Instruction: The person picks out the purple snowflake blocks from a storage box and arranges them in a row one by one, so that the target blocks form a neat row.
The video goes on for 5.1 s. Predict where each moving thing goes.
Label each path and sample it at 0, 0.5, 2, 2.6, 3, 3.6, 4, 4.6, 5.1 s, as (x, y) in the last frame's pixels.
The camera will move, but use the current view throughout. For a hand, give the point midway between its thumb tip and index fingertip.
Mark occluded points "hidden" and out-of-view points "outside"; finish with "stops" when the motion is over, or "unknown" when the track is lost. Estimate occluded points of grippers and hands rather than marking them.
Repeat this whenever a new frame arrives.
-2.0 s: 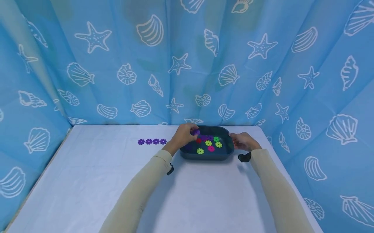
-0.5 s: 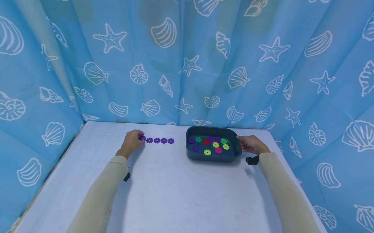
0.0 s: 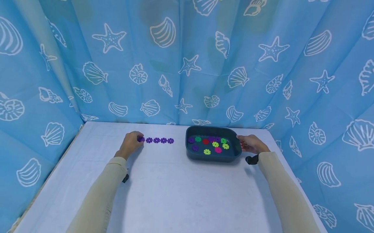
left hand: (148, 138) (148, 139) (204, 131) (202, 129) (202, 129) (208, 130) (206, 132) (205, 129) (203, 132)

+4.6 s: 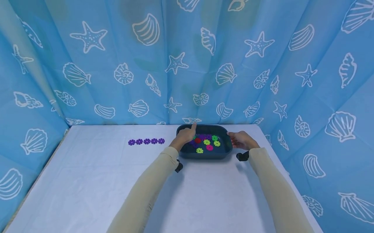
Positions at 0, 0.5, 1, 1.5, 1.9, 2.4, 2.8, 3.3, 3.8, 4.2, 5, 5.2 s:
purple snowflake block: hidden hidden hidden hidden hidden (199, 134) (190, 126) (162, 125) (136, 131) (124, 139) (123, 142) (123, 142)
left hand: (196, 128) (194, 130) (194, 134) (197, 136) (199, 136) (202, 130) (194, 124) (167, 122) (142, 129) (131, 136) (129, 139) (129, 139)

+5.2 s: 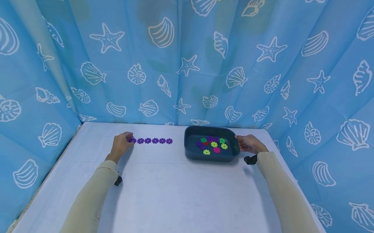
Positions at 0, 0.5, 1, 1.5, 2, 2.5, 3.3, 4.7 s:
purple snowflake block: (199, 144) (199, 144) (199, 144) (199, 144) hidden hidden (205, 139) (128, 135)
left hand: (138, 138) (150, 130) (189, 124) (206, 134) (205, 140) (205, 141) (210, 137) (135, 134)

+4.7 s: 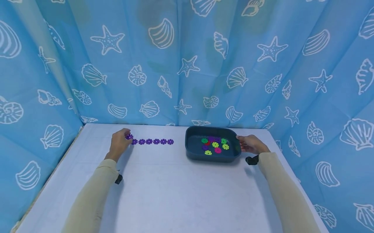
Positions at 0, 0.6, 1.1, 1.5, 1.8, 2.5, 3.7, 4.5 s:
left hand: (136, 135) (132, 139) (132, 139) (133, 137) (149, 128) (204, 131) (210, 144) (213, 146)

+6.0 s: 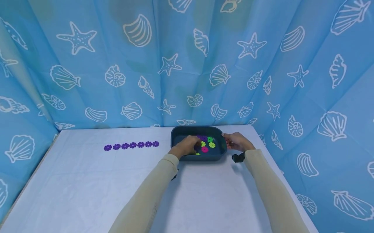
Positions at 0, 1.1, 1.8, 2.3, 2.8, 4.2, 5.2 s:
purple snowflake block: hidden (197, 143) (186, 134) (165, 129) (132, 131) (99, 148) (99, 147)
left hand: (202, 148) (203, 142) (192, 133) (171, 128) (140, 129) (109, 146) (108, 145)

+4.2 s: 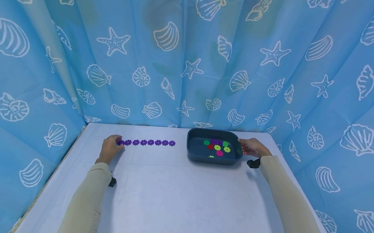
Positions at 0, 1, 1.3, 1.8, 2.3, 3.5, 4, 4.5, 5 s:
left hand: (128, 141) (128, 141) (130, 135) (162, 124) (197, 128) (218, 143) (218, 145) stops

